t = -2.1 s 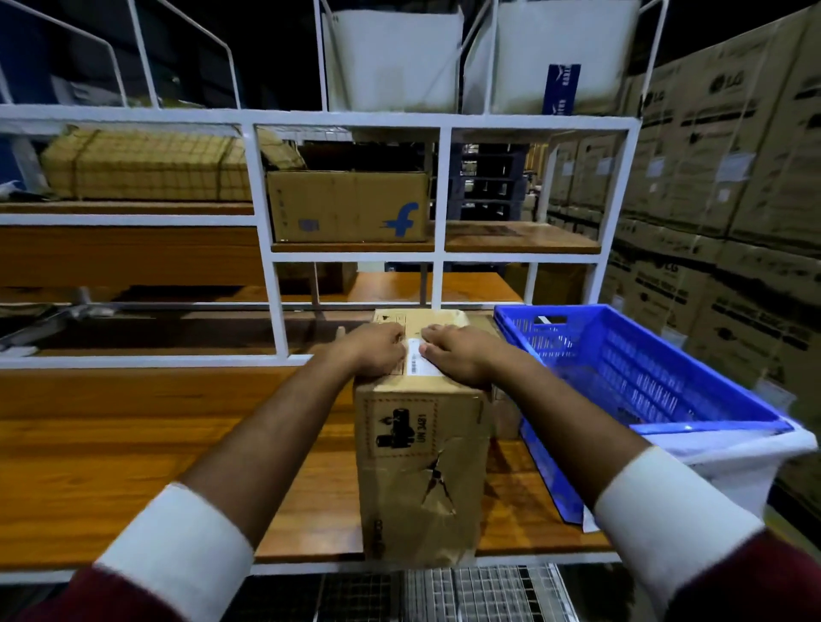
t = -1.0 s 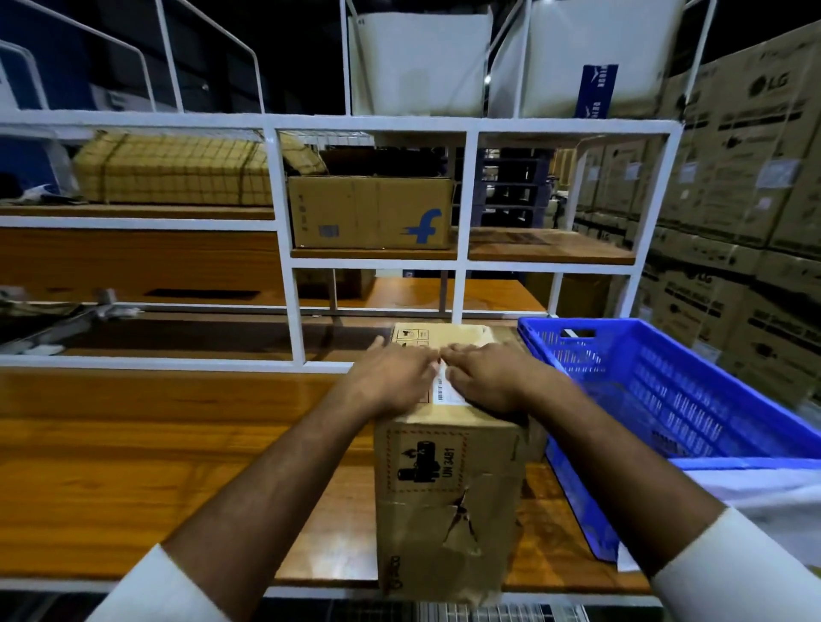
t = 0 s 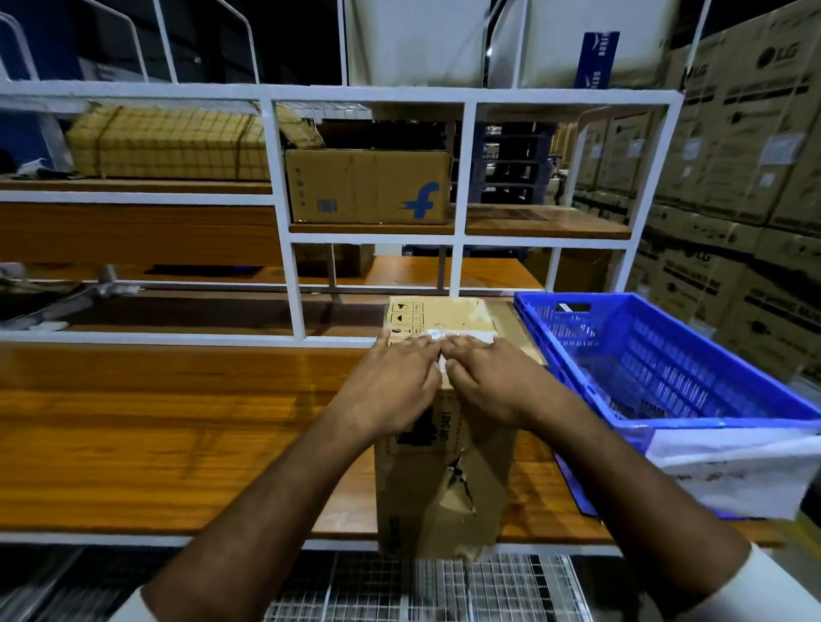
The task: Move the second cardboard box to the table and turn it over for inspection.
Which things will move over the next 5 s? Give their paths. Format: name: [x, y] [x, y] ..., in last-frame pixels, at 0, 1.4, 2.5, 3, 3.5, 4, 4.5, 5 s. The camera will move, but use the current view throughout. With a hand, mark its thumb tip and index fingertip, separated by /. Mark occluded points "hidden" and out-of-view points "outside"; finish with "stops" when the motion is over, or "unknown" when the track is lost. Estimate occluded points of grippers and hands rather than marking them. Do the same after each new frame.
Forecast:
brown cardboard box with barcode label and torn side: [445, 427] [461, 424] [425, 399] [422, 401] [407, 418] [405, 417] [395, 415] [460, 383]
left hand: [440, 358]/[445, 329] [404, 375]/[394, 333] [330, 387]/[307, 361] [337, 440]/[311, 381] [322, 438]/[307, 372] [430, 435]/[455, 369] [490, 434]/[527, 389] [446, 356]/[424, 319]
right hand: [446, 359]/[437, 335] [498, 370]/[498, 328] [478, 446]/[499, 373] [423, 386]/[418, 340] [384, 409]/[372, 366] [461, 435]/[473, 372] [501, 455]/[513, 401] [444, 360]/[437, 316]

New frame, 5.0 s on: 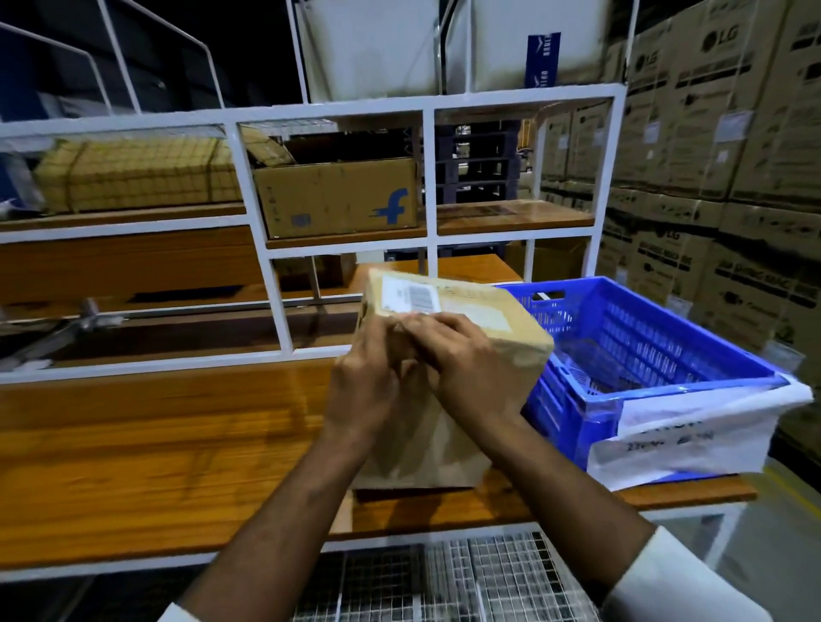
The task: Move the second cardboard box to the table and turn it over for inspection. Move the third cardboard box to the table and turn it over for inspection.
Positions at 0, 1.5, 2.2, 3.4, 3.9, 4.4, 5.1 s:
brown cardboard box with barcode label and torn side: [445, 378] [565, 205] [610, 253] [574, 300] stops
left hand: [419, 351]/[395, 319] [497, 245]/[477, 198] [587, 253]/[573, 225] [612, 394]/[624, 382] outside outside outside
right hand: [418, 355]/[407, 315] [646, 240]/[678, 175] [656, 257]/[666, 215] [710, 429]/[701, 412] outside outside outside

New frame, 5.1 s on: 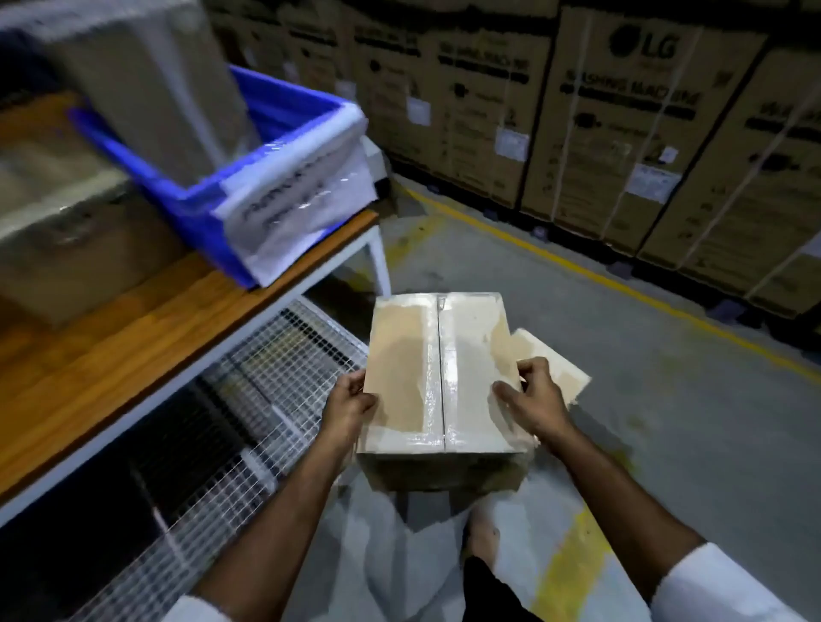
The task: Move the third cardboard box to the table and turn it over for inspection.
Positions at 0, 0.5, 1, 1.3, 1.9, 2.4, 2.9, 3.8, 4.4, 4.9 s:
PICO cardboard box with pale peeled face: [444, 389] [96, 534] [88, 369] [85, 322] [108, 315] [113, 313] [101, 314] [89, 317] [76, 320] [54, 319]
left hand: [371, 399]/[372, 376] outside outside outside [46, 255]/[25, 225] [20, 257]/[2, 236] [44, 265]/[40, 244] [34, 296]/[28, 273] [30, 325]/[19, 303] [88, 323]/[83, 294]
right hand: [496, 385]/[515, 373] [267, 408]/[283, 368] [176, 290]/[194, 259] [151, 260]/[134, 244] [62, 253]/[49, 230] [71, 241]/[64, 219] [76, 257]/[62, 246] [94, 267]/[86, 249] [124, 284]/[124, 256] [103, 317]/[97, 302]

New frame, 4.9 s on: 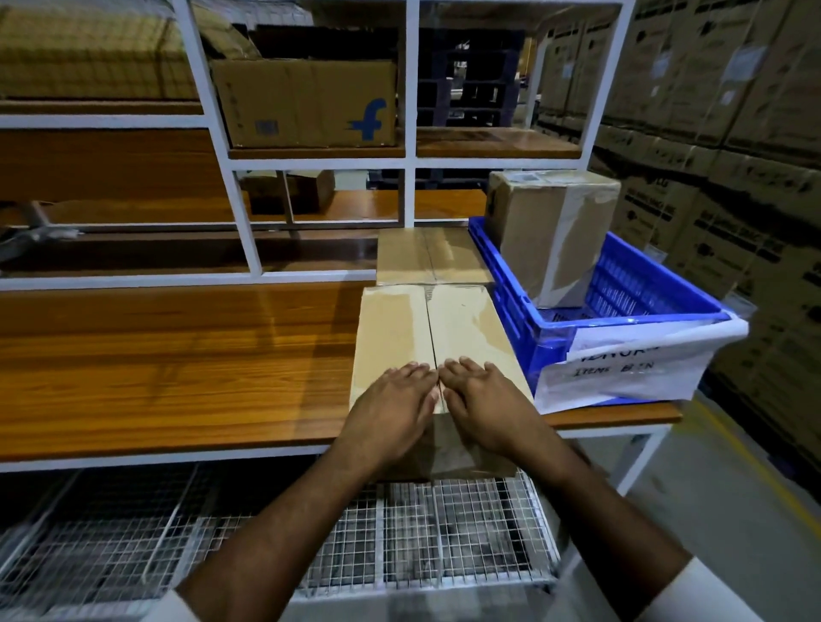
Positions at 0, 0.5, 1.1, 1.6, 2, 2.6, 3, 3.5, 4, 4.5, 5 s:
PICO cardboard box with pale peeled face: [436, 381] [436, 380] [438, 381] [438, 373] [442, 361] [445, 361] stops
left hand: [439, 388]/[442, 361] [402, 396]/[405, 365] [390, 408]/[393, 374] [370, 394]/[365, 370] [379, 333]/[414, 356] [411, 294]/[412, 281] [426, 265]/[428, 252] [424, 271]/[420, 253] [434, 286]/[434, 266] [423, 304]/[417, 280] [438, 315]/[436, 291]
right hand: [446, 386]/[438, 366] [484, 393]/[475, 366] [490, 424]/[481, 392] [487, 414]/[499, 388] [405, 397]/[393, 338] [436, 296]/[439, 277] [427, 266]/[427, 254] [447, 270]/[455, 254] [446, 283]/[439, 267] [461, 294]/[460, 276] [454, 308]/[448, 296]

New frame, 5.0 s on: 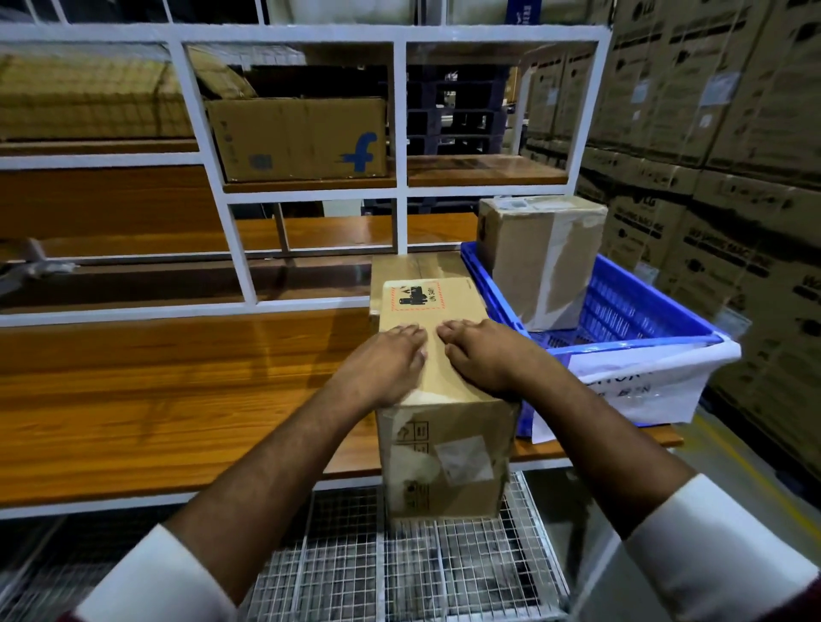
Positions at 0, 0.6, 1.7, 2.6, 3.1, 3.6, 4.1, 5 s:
PICO cardboard box with pale peeled face: [444, 395] [442, 398] [413, 391] [439, 414] stops
left hand: [430, 348]/[428, 323] [440, 379]/[442, 354] [386, 373]/[390, 377] [397, 352]/[398, 329] [410, 332]/[408, 314] [417, 347]/[418, 330] [407, 364]/[403, 343] [415, 397]/[409, 369]
right hand: [447, 341]/[440, 327] [439, 375]/[434, 357] [394, 432]/[424, 343] [423, 346]/[427, 327] [426, 334]/[428, 316] [438, 343]/[434, 330] [456, 357]/[455, 341] [472, 385]/[470, 372]

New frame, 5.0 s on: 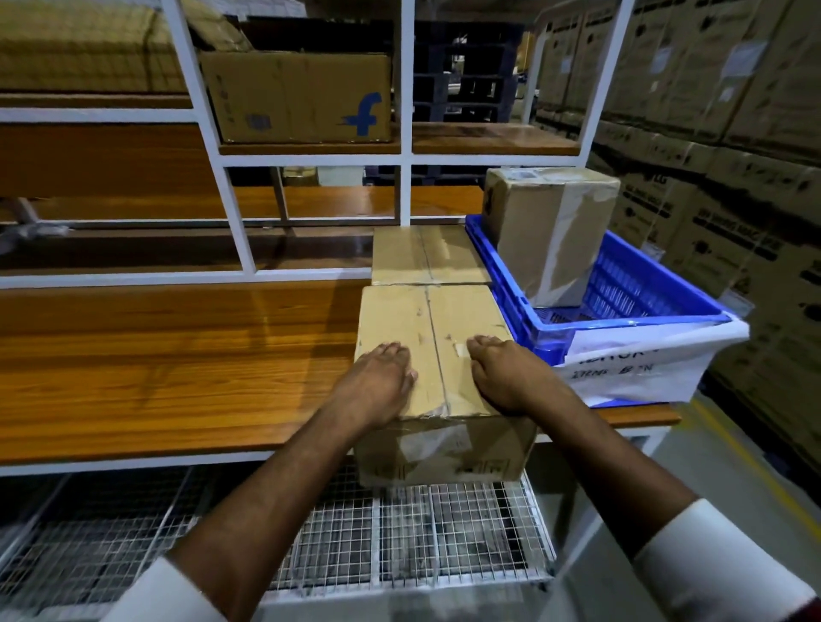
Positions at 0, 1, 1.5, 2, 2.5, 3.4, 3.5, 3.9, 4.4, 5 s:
PICO cardboard box with pale peeled face: [441, 385] [439, 382] [438, 374] [417, 359] [410, 367] stops
left hand: [416, 367]/[410, 339] [385, 400]/[386, 364] [383, 386]/[374, 351] [361, 327]/[399, 337] [371, 289]/[370, 273] [380, 272]/[378, 254] [381, 274]/[381, 263] [390, 285]/[392, 266] [379, 299]/[378, 276] [383, 330]/[383, 307]
right hand: [474, 357]/[472, 344] [500, 405]/[492, 373] [479, 421]/[506, 374] [383, 384]/[377, 320] [395, 287]/[409, 267] [408, 267]/[413, 253] [406, 269]/[407, 258] [397, 283]/[393, 266] [413, 291]/[415, 285] [421, 317]/[424, 306]

